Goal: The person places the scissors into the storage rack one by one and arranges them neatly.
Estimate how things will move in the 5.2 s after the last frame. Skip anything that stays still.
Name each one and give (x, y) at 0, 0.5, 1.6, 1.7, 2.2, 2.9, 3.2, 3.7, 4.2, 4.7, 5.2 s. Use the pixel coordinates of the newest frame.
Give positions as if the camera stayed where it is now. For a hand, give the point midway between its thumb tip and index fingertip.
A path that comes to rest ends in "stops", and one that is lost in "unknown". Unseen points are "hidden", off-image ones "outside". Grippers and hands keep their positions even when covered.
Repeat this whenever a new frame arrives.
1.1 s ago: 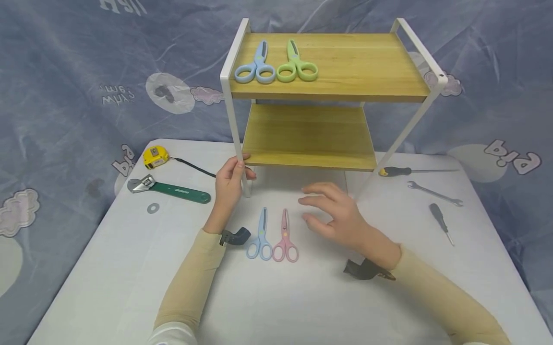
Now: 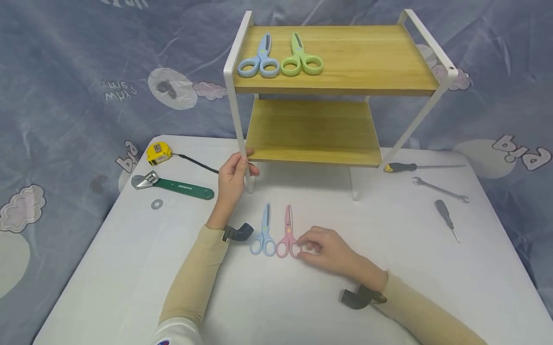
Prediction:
pink scissors: (289, 236) (289, 236) (298, 237) (297, 237) (302, 238) (299, 234) (299, 234) (296, 232) stops
right hand: (305, 252) (305, 261) (312, 259) (312, 259) (320, 257) (307, 246) stops

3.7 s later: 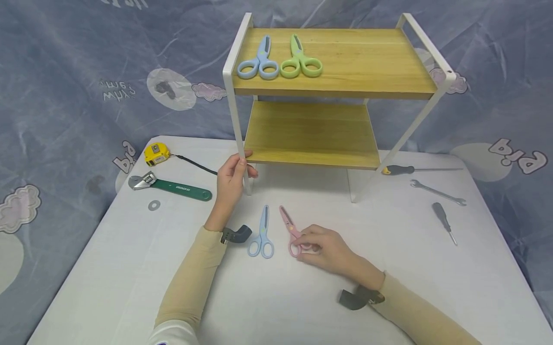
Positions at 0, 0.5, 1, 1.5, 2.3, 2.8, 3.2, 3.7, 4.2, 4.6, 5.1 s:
pink scissors: (295, 234) (294, 234) (293, 233) (293, 233) (293, 234) (293, 232) (303, 221) (325, 185) (351, 127) (353, 57) (344, 48)
right hand: (301, 252) (302, 250) (302, 250) (302, 251) (303, 249) (303, 247) (315, 238) (346, 207) (385, 154) (374, 73) (351, 51)

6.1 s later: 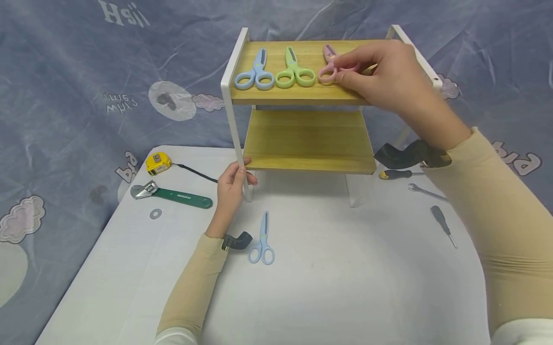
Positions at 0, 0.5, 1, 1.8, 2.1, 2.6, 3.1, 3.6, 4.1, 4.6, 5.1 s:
right hand: (338, 70) (341, 74) (340, 74) (340, 75) (339, 76) (340, 75) (343, 73) (347, 70) (340, 111) (303, 196) (279, 234)

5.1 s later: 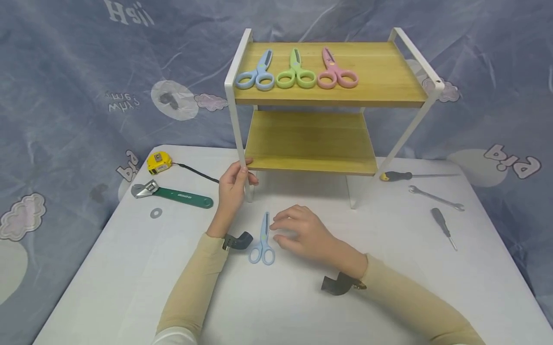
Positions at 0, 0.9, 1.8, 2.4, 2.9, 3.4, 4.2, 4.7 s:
right hand: (280, 234) (271, 252) (271, 264) (278, 264) (281, 262) (279, 260) (271, 258) (270, 263)

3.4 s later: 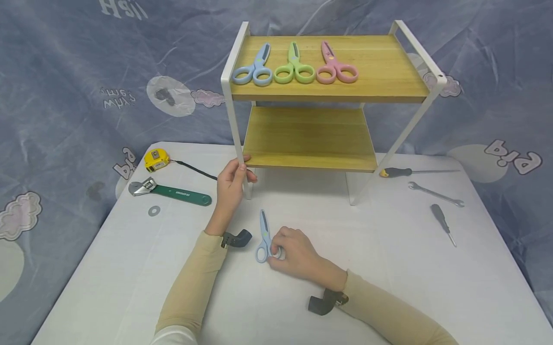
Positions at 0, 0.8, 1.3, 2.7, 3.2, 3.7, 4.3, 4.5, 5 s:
light blue scissors: (267, 239) (265, 241) (264, 243) (262, 241) (267, 238) (293, 222) (332, 189) (352, 172) (390, 89)
right hand: (279, 258) (270, 256) (269, 261) (268, 259) (274, 255) (304, 240) (348, 210) (375, 191) (425, 109)

